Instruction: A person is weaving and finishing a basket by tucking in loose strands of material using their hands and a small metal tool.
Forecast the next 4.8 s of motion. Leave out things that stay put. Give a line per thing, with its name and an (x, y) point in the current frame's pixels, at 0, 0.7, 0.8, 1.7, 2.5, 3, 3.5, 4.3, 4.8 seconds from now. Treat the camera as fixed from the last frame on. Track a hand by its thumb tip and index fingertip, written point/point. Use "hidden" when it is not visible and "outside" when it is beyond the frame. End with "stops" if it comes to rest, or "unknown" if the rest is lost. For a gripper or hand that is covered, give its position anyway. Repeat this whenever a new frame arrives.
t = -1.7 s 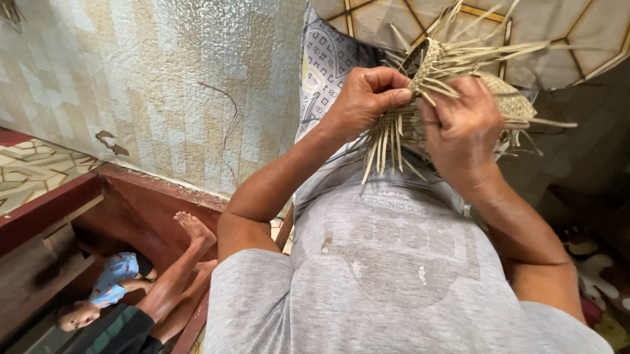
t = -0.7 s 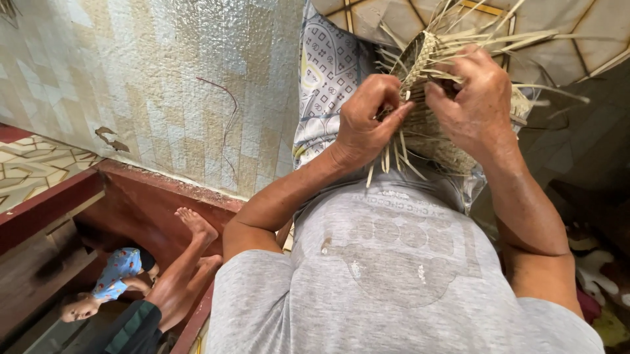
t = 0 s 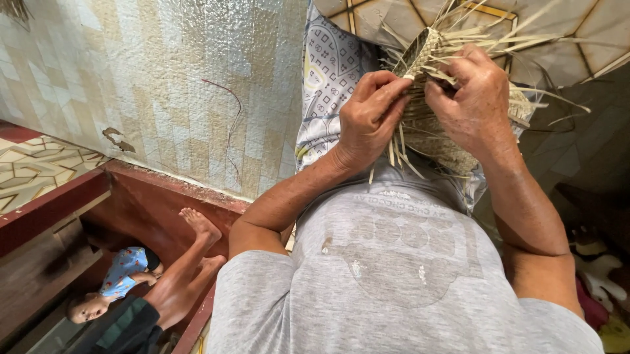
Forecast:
small metal weaving tool: (445, 85) (450, 90) (447, 96) (502, 102) (507, 102) (506, 104) (606, 131) (568, 127) (576, 130)
left hand: (406, 100)/(409, 78) (410, 114)/(399, 65) (418, 112)/(415, 95) (412, 104)/(412, 97) (392, 102)/(407, 95) (405, 98)/(409, 101) (402, 87)/(413, 79) (422, 68)/(415, 84) (411, 59)/(424, 68)
right hand: (433, 84)/(433, 71) (433, 87)/(437, 81) (430, 88)/(428, 79) (466, 83)/(472, 81) (471, 81)/(474, 80) (467, 84)/(471, 79) (496, 95)/(494, 95) (464, 94)/(446, 76) (475, 94)/(455, 77)

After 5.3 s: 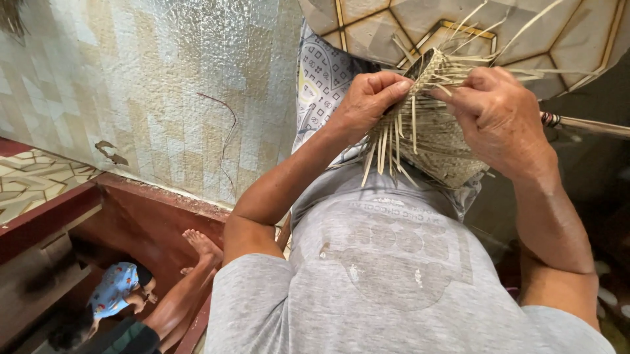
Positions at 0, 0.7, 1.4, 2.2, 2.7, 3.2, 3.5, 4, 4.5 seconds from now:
small metal weaving tool: (553, 120) (551, 111) (552, 102) (543, 98) (538, 97) (531, 104) (532, 108) (531, 108) (526, 109)
left hand: (406, 90)/(415, 90) (406, 101)/(413, 98) (411, 108)/(420, 105) (410, 107)/(422, 101) (407, 109)/(422, 96) (410, 100)/(411, 89) (404, 103)/(406, 96) (415, 106)/(399, 97) (420, 115)/(416, 104)
right hand: (458, 101)/(433, 93) (447, 100)/(431, 95) (462, 101)/(457, 110) (450, 107)/(437, 98) (438, 108)/(438, 94) (455, 106)/(417, 92) (460, 109)/(422, 83) (436, 115)/(423, 91) (433, 112)/(430, 103)

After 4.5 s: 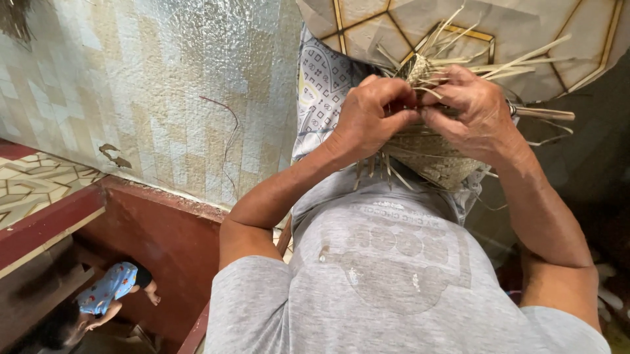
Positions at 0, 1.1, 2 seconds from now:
left hand: (414, 117)/(410, 107) (393, 107)/(389, 108) (394, 106)/(387, 110)
right hand: (428, 114)/(424, 105) (432, 109)/(412, 106) (439, 109)/(410, 109)

